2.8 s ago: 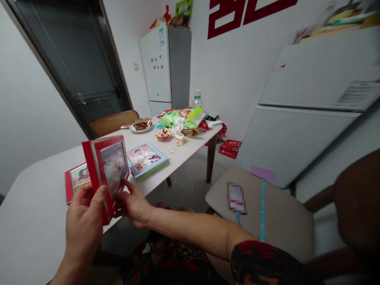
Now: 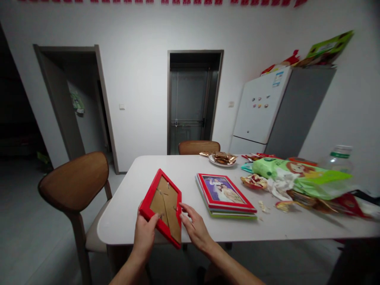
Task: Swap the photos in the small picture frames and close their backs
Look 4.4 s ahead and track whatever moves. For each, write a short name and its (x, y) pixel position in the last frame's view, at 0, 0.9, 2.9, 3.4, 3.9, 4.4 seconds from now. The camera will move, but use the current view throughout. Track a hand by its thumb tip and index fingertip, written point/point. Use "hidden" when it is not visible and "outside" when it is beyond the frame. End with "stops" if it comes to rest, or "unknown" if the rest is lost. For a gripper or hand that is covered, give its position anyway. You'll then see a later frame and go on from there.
red picture frame for couple portrait: (163, 207) (175, 218) (177, 221) (177, 221) (176, 220) (183, 227)
brown backing board with stand: (165, 206) (174, 217) (175, 220) (173, 219) (172, 219) (170, 211)
left hand: (159, 211)/(152, 199) (162, 246)/(153, 225) (167, 252)/(164, 241) (167, 253)/(164, 241) (169, 254)/(166, 242) (162, 222)/(159, 210)
right hand: (183, 216)/(179, 205) (186, 236)/(180, 223) unknown

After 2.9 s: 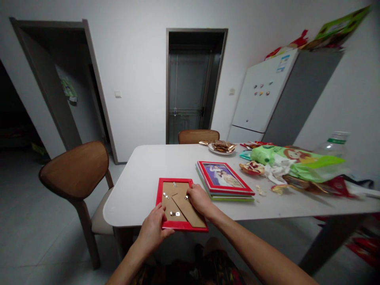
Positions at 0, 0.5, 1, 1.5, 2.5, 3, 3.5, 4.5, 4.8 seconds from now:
red picture frame for couple portrait: (180, 204) (179, 204) (179, 204) (186, 209) (181, 204) (184, 201) (185, 202) (184, 207) (185, 206)
brown backing board with stand: (179, 203) (176, 201) (175, 202) (176, 194) (138, 202) (132, 204) stops
photo of couple in red dress and dark suit: hidden hidden hidden hidden (180, 202) (182, 197) (169, 182) (157, 203) (158, 202)
left hand: (170, 232)/(168, 222) (171, 232)/(168, 222) (172, 233)/(170, 223) (166, 205)/(162, 194) (124, 204)/(122, 198) (174, 213)/(173, 198) (168, 199)/(170, 186) (142, 217)/(141, 209) (154, 227)/(158, 209)

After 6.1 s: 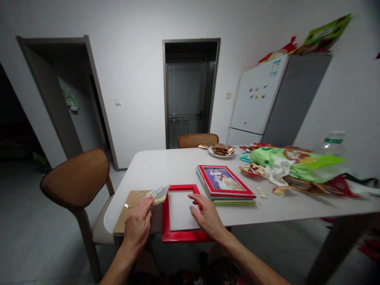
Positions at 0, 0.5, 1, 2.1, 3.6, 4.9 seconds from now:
red picture frame for couple portrait: (185, 211) (185, 211) (185, 211) (185, 211) (185, 211) (177, 208)
brown backing board with stand: (132, 209) (132, 209) (132, 209) (132, 209) (135, 211) (176, 207)
photo of couple in red dress and dark suit: (156, 196) (157, 193) (178, 195) (187, 203) (182, 207) hidden
left hand: (149, 209)/(156, 199) (149, 203)/(152, 195) (162, 204)/(160, 197) (179, 238)/(179, 219) (129, 233)/(131, 217) (182, 241)/(178, 223)
right hand: (193, 207)/(188, 196) (179, 213)/(174, 206) (191, 194)/(190, 186) (193, 197)/(187, 190) (136, 236)/(143, 219) (194, 223)/(188, 212)

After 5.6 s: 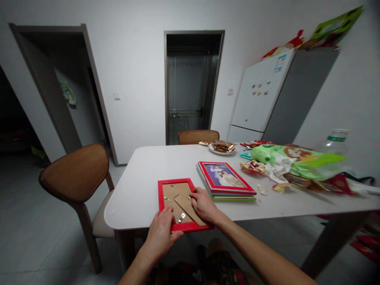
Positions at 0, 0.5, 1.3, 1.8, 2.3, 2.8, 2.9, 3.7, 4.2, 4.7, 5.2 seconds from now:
red picture frame for couple portrait: (182, 204) (182, 204) (180, 203) (180, 206) (180, 207) (180, 207) (180, 208) (180, 211) (181, 191) (229, 165) (228, 171)
photo of couple in red dress and dark suit: hidden hidden hidden hidden hidden hidden hidden hidden (185, 184) (228, 164) (227, 169)
left hand: (180, 234)/(177, 220) (181, 233)/(177, 215) (177, 231)/(174, 224) (176, 237)/(175, 221) (177, 238)/(175, 221) (176, 239)/(175, 220) (176, 241)/(174, 218) (182, 250)/(182, 228) (182, 197)/(179, 193) (214, 175)/(204, 168) (219, 180)/(210, 175)
right hand: (193, 198)/(190, 199) (192, 197)/(192, 201) (183, 229)/(179, 225) (172, 203)/(168, 202) (169, 204)/(166, 203) (172, 194)/(169, 191) (173, 189)/(173, 190) (182, 187)/(180, 189) (183, 199)/(177, 204) (236, 165)/(233, 165) (237, 169)/(235, 170)

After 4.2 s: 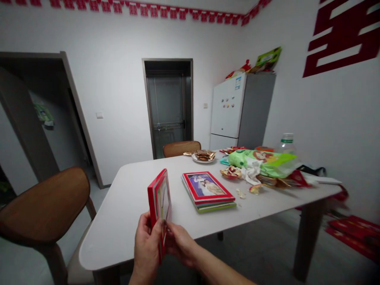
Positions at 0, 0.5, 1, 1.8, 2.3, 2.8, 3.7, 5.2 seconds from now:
red picture frame with purple wedding photo: (207, 187) (207, 187) (207, 187) (180, 195) (163, 193) (157, 185) stops
red picture frame for couple portrait: (160, 211) (205, 178) (208, 182) (182, 180) (163, 178) (160, 180) (157, 182) (162, 195)
photo of couple in red dress and dark suit: (164, 203) (205, 176) (207, 180) (182, 178) (164, 176) (160, 179) (157, 180) (164, 193)
light blue picture frame: (213, 205) (213, 205) (213, 205) (179, 199) (161, 197) stops
green picture frame: (216, 208) (216, 208) (216, 208) (181, 201) (162, 199) stops
left hand: (161, 219)/(159, 214) (193, 189)/(185, 183) (201, 193)/(193, 188) unknown
right hand: (166, 220)/(161, 225) (214, 175)/(211, 176) (217, 179)/(216, 180) (192, 185)/(193, 186) (172, 180)/(173, 182) unknown

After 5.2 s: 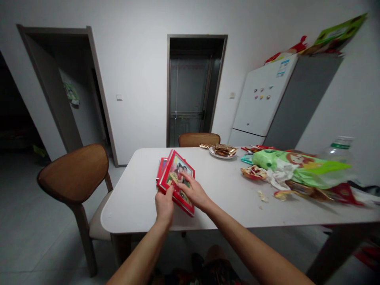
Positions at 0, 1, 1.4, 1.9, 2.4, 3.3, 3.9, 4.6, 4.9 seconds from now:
red picture frame for couple portrait: (178, 181) (182, 218) (181, 218) (181, 218) (180, 218) (182, 219) stops
brown backing board with stand: hidden (181, 216) (180, 216) (180, 216) (179, 216) (181, 218) (181, 216) (151, 209) (138, 212)
photo of couple in red dress and dark suit: (180, 179) hidden hidden hidden hidden hidden hidden (186, 217) (182, 215)
left hand: (173, 185)/(172, 181) (205, 245)/(208, 229) (204, 252)/(205, 232) (164, 217)/(160, 204) (161, 215)/(160, 204) (162, 216)/(161, 203) (162, 215)/(161, 203) (140, 203)/(141, 204) (129, 205)/(129, 208)
right hand: (177, 184)/(177, 172) (199, 213)/(193, 204) (198, 213)/(194, 204) (195, 208)/(193, 208) (163, 212)/(164, 213) (180, 209)/(174, 202) (181, 224)/(178, 213) (187, 204)/(186, 195) (199, 210)/(198, 200)

